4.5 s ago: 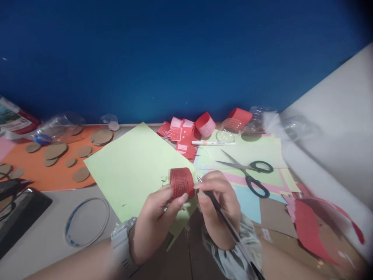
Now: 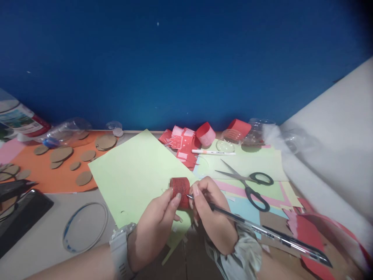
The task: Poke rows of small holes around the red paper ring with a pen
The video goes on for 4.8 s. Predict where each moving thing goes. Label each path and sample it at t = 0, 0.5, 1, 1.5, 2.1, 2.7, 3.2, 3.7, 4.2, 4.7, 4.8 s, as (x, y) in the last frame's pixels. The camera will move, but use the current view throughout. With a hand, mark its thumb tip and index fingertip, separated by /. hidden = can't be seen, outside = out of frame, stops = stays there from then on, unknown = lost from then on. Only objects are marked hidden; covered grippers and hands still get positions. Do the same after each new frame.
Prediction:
red paper ring with drawn pattern: (180, 192) (180, 193) (180, 193) (181, 192) (180, 192) (177, 187) (180, 189) (182, 189) (185, 197) stops
black and clear pen: (248, 225) (248, 226) (247, 223) (254, 224) (256, 233) (251, 241) (250, 241) (257, 241) (263, 221) (261, 224) (258, 223)
left hand: (181, 192)/(183, 204) (181, 193)/(184, 203) (179, 195)/(181, 200) (181, 193)/(184, 205) (181, 193)/(181, 207) (180, 191)/(186, 191) (180, 194)/(185, 206) (183, 196)/(191, 198) (183, 198)/(186, 213) (184, 203)/(192, 218) (186, 206)/(192, 221)
right hand: (194, 187)/(195, 199) (194, 186)/(195, 199) (191, 189)/(195, 204) (190, 194)/(196, 207) (189, 197)/(198, 210) (204, 193)/(206, 199) (203, 207)/(194, 205) (209, 196)/(201, 197) (205, 188)/(205, 200) (212, 191)/(202, 203) (212, 192)/(199, 202)

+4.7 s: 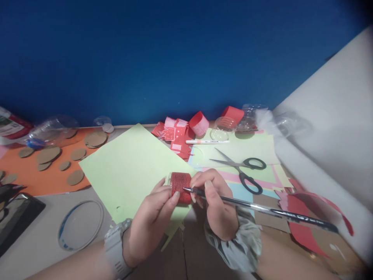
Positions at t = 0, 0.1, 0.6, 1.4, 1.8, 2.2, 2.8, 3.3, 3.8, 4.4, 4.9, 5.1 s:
black and clear pen: (252, 206) (249, 205) (246, 216) (254, 194) (254, 195) (254, 194) (252, 191) (256, 196) (257, 207) (255, 204) (250, 216) (250, 217)
left hand: (179, 193)/(187, 207) (181, 196)/(188, 209) (178, 191)/(175, 211) (182, 192)/(192, 211) (183, 192)/(192, 211) (182, 193)/(190, 212) (181, 193)/(190, 212) (181, 193)/(188, 213) (181, 192)/(181, 211) (181, 193)/(186, 212) stops
right hand: (204, 179)/(196, 191) (204, 180)/(193, 191) (192, 179)/(194, 185) (192, 176)/(197, 191) (192, 177)/(197, 192) (190, 178)/(197, 193) (190, 175)/(197, 192) (190, 177)/(199, 194) (189, 181)/(199, 200) (189, 181)/(200, 199) (187, 189)/(199, 205) (187, 188)/(199, 204)

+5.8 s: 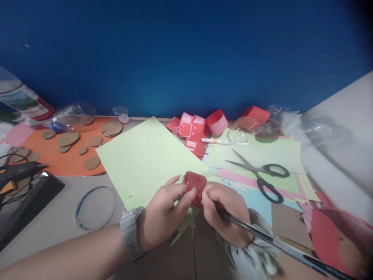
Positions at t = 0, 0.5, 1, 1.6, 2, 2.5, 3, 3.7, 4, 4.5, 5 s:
red paper ring with drawn pattern: (195, 187) (195, 186) (195, 186) (193, 184) (193, 185) (193, 186) (193, 184) (193, 185) (194, 185) (186, 173) (188, 177)
black and clear pen: (268, 239) (264, 245) (268, 236) (289, 223) (289, 232) (288, 232) (287, 229) (287, 229) (285, 228) (265, 214) (257, 226)
left hand: (197, 189)/(198, 208) (195, 188)/(200, 204) (195, 186)/(201, 200) (193, 185)/(196, 201) (193, 187)/(195, 204) (193, 187)/(196, 202) (193, 187)/(195, 202) (194, 186)/(197, 201) (193, 186)/(197, 201) (188, 182)/(201, 185) (191, 193)/(199, 181)
right hand: (203, 192)/(213, 212) (200, 195)/(212, 215) (206, 195)/(214, 211) (212, 184)/(215, 201) (209, 185)/(217, 203) (208, 184)/(217, 202) (204, 186)/(215, 203) (205, 188)/(217, 206) (205, 187)/(216, 204) (212, 166)/(209, 177) (200, 177)/(203, 190)

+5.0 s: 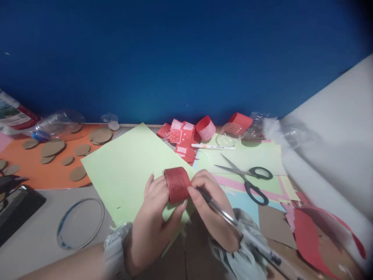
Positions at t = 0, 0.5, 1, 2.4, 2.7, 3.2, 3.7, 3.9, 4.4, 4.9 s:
red paper ring with drawn pattern: (177, 184) (176, 181) (176, 181) (177, 184) (180, 183) (176, 189) (176, 192) stops
black and clear pen: (242, 231) (220, 231) hidden (254, 227) (252, 202) (246, 214) (252, 222) (246, 207) (248, 210) (250, 213)
left hand: (181, 200)/(189, 189) (171, 189)/(173, 196) (174, 191)/(177, 190) (176, 195)/(179, 202) (180, 198)/(183, 199) (180, 198)/(176, 208) (175, 193)/(176, 214) (177, 195)/(178, 213) (177, 195)/(177, 216) (178, 194)/(179, 216)

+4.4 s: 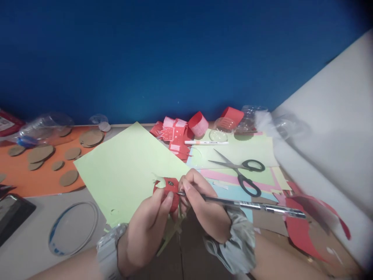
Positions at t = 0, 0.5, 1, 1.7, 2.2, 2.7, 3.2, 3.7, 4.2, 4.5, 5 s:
black and clear pen: (239, 204) (240, 206) (241, 204) (239, 202) (241, 204) (241, 203) (241, 205) (242, 205) (240, 204) (241, 205) (242, 211)
right hand: (181, 180)/(185, 194) (181, 180)/(186, 194) (183, 182)/(186, 194) (183, 181)/(186, 195) (183, 182)/(186, 196) (181, 183)/(188, 198) (180, 186)/(188, 202) (181, 187)/(188, 201) (177, 189)/(186, 204) (178, 190)/(186, 204) (180, 192)/(187, 206)

